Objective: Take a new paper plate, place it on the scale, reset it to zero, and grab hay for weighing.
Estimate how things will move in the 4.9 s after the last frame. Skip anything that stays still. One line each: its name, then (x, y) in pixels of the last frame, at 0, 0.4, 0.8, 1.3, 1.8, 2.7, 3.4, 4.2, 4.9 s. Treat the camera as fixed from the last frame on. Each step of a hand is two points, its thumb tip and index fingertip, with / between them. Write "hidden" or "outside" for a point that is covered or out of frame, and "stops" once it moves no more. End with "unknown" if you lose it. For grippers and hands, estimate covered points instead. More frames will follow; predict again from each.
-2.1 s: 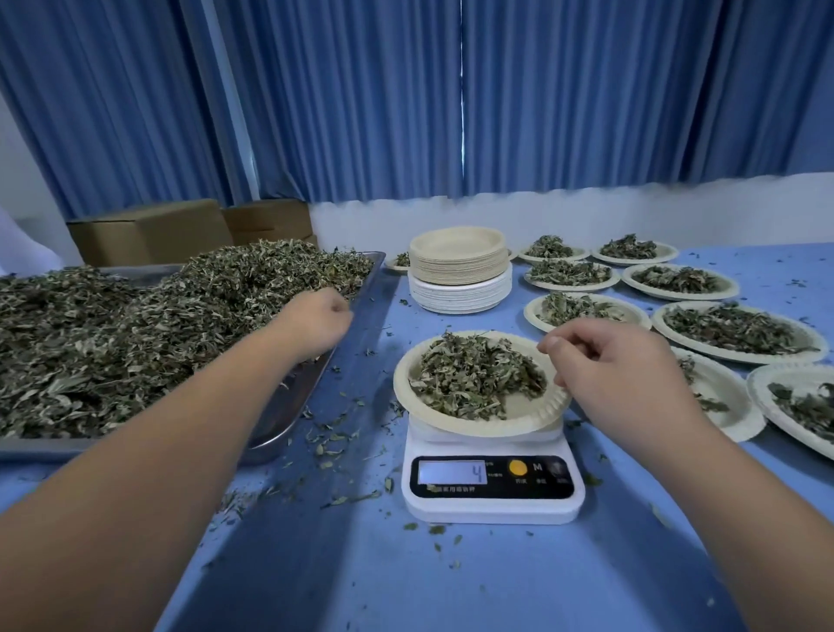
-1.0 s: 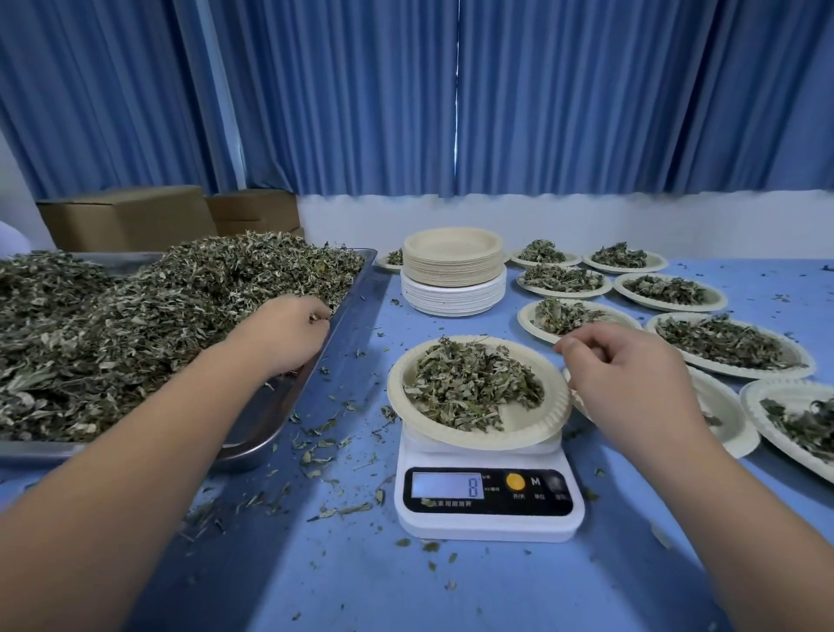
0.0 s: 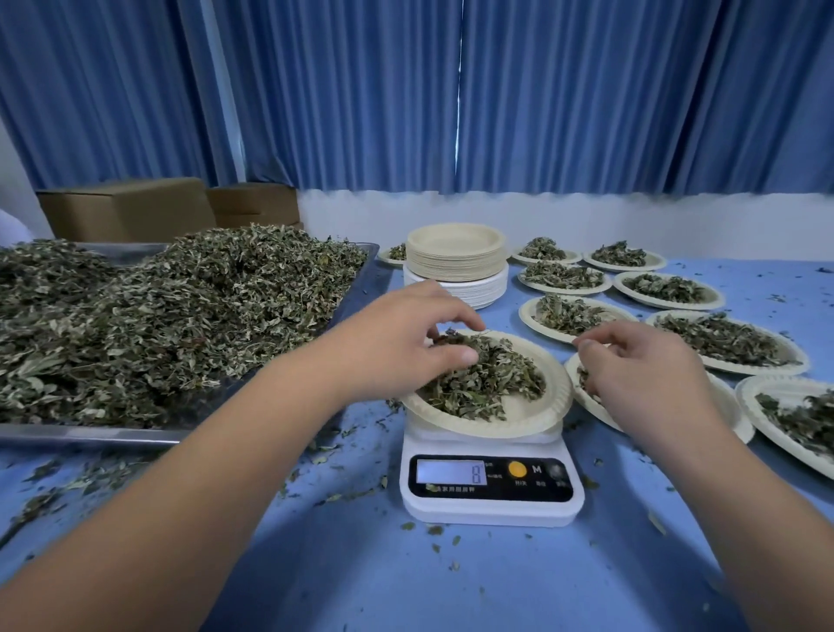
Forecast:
tuft of dried hay leaves: hidden (470, 352) (466, 319) (462, 327) (460, 327) (304, 280) hidden hidden hidden
left hand: (473, 348)/(485, 326) (487, 378)/(503, 354) (486, 328)/(501, 325) (458, 326)/(480, 326) (453, 324)/(474, 324) (300, 268)/(315, 288) (276, 340)/(262, 360) (296, 355)/(268, 361) (284, 366)/(270, 382)

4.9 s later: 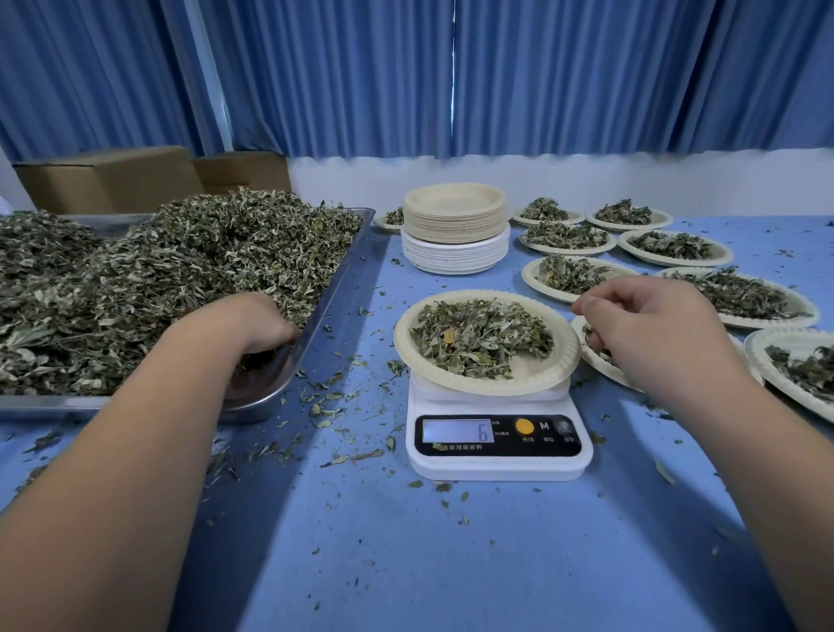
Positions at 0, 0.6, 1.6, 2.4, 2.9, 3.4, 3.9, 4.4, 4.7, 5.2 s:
pinch of dried hay leaves: hidden (275, 359) (442, 313) hidden hidden hidden hidden hidden hidden hidden
left hand: (282, 333)/(268, 349) (269, 335)/(298, 345) (462, 273)/(466, 253) (284, 333)/(312, 331) (278, 334)/(316, 332) (271, 328)/(302, 324) (286, 325)/(305, 323) (263, 373)/(295, 358) (265, 371)/(291, 360) (273, 350)/(292, 362)

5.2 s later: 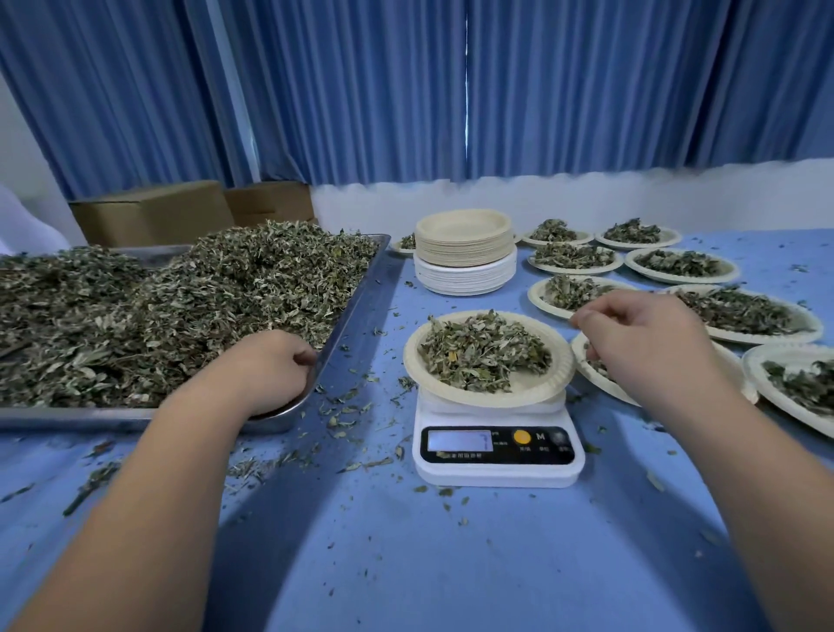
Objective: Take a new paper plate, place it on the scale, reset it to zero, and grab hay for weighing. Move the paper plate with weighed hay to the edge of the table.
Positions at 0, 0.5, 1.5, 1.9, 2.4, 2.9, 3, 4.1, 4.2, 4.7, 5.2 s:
beige paper plate: (489, 360) (495, 359) (563, 195) (626, 190) (733, 192) (736, 241) (733, 238) stops
left hand: (295, 367)/(312, 378) (414, 331)/(400, 323) (513, 200)/(521, 157) (584, 190)/(582, 172) (661, 160)/(657, 159) (652, 174)/(656, 168) (647, 174)/(652, 168) (436, 221)/(450, 220) (428, 243)/(443, 244) (408, 316)/(428, 316) (409, 323)/(422, 318)
right hand: (583, 316)/(570, 332) (582, 322)/(599, 370) (630, 200)/(617, 206) (685, 191)/(683, 193) (780, 197)/(772, 206) (758, 252)/(759, 261) (758, 246)/(756, 255) (559, 210)/(539, 225) (571, 216)/(550, 236) (565, 220)/(553, 244) (470, 241)/(468, 221)

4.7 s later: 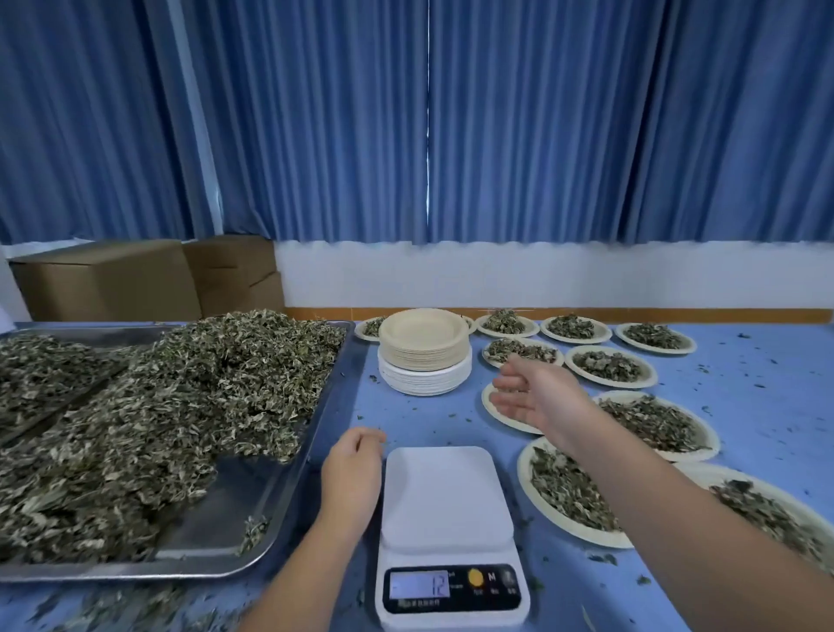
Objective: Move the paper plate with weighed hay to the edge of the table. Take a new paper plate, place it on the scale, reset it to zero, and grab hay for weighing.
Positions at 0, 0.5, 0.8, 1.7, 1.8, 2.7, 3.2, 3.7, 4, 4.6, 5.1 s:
beige paper plate: (424, 330) (424, 330) (421, 330) (421, 349) (431, 385) (440, 484) stops
handful of dried hay leaves: hidden hidden hidden hidden hidden hidden hidden hidden hidden (275, 440) (256, 423)
left hand: (372, 439)/(390, 441) (372, 439)/(385, 436) (368, 444)/(381, 434) (368, 442)/(379, 431) (363, 438)/(375, 429) (356, 436)/(370, 429) (307, 379)/(322, 377) (300, 402)/(298, 376) (299, 421)/(300, 394) (278, 441)/(285, 432) (263, 417)/(271, 411)
right hand: (508, 357)/(500, 373) (429, 352)/(428, 331) (420, 344)/(425, 354) (431, 381)/(423, 380) (445, 418)/(432, 414) (489, 474)/(486, 486) (510, 440)/(506, 461) (521, 437)/(518, 459) (525, 437)/(521, 458) (523, 442)/(519, 463) (514, 447)/(506, 460)

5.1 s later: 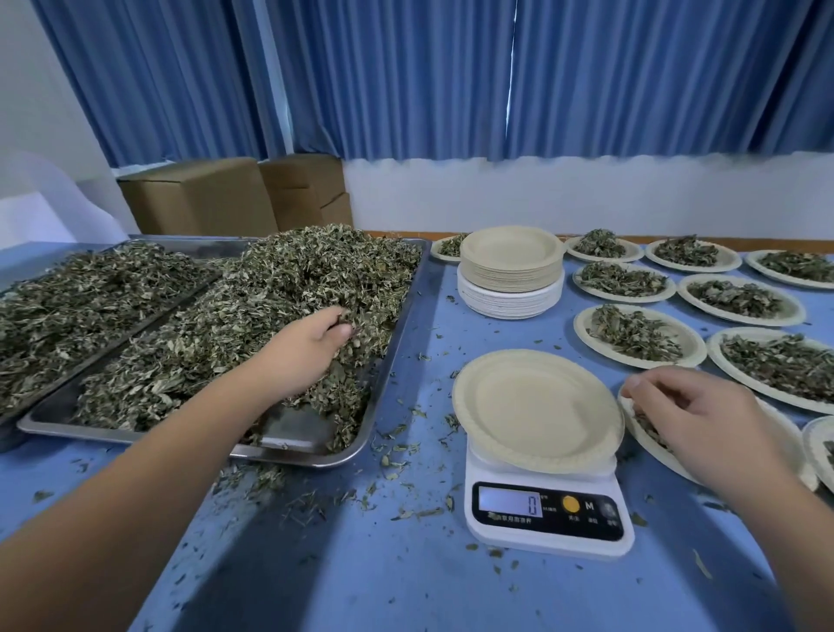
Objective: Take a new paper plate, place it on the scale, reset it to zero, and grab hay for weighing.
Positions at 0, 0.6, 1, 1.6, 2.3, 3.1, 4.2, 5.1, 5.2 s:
handful of dried hay leaves: (344, 332) (564, 361) (539, 398) (539, 398) (539, 398) (539, 398) hidden hidden hidden
small handful of dried hay leaves: hidden hidden hidden hidden (353, 400) (332, 357) hidden hidden hidden
left hand: (349, 328)/(355, 323) (553, 351)/(540, 362) (543, 376)/(551, 331) (375, 372)/(377, 352) (337, 407)/(364, 382) (336, 358)/(349, 339) (437, 326)/(449, 312) (333, 429)/(363, 385) (328, 431)/(362, 389)
right hand: (628, 379)/(619, 392) (630, 380)/(628, 402) (626, 382)/(627, 406) (611, 388)/(612, 415) (556, 399)/(540, 357) (604, 375)/(580, 402) (642, 356)/(625, 396) (640, 361)/(616, 393) (638, 361)/(616, 393)

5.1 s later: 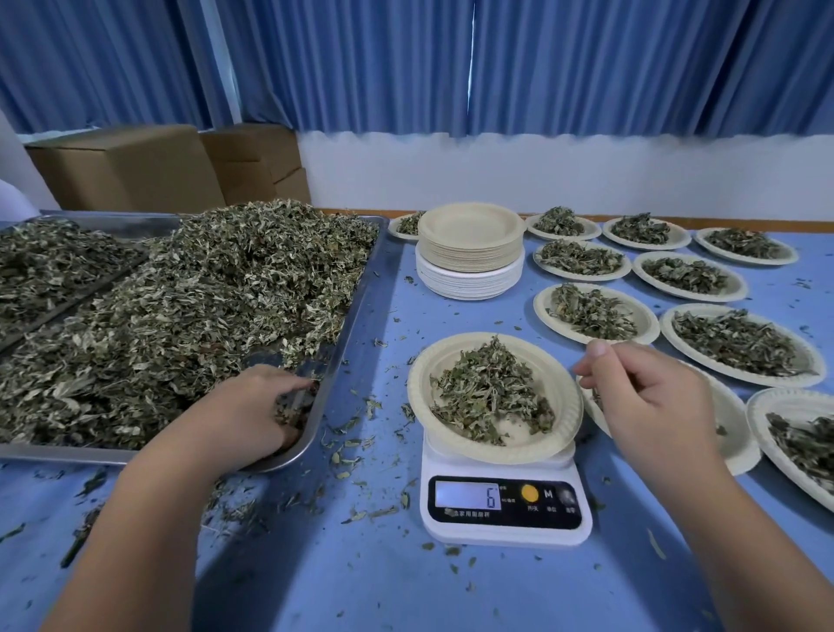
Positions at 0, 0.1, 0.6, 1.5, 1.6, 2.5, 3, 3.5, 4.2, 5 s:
pinch of dried hay leaves: hidden (290, 413) (292, 413) (294, 387) (289, 383) hidden hidden hidden hidden hidden
left hand: (278, 426)/(312, 376) (272, 429)/(312, 381) (276, 423)/(308, 413) (291, 390)/(304, 391) (293, 382)/(302, 383) (493, 354)/(518, 331) (294, 345)/(317, 331) (314, 360)/(330, 346) (318, 364)/(336, 365) (314, 349)/(329, 338)
right hand: (600, 344)/(576, 378) (598, 345)/(576, 378) (594, 345)/(573, 381) (596, 351)/(616, 403) (597, 351)/(617, 402) (600, 346)/(612, 396) (595, 347)/(608, 400) (593, 349)/(605, 401) stops

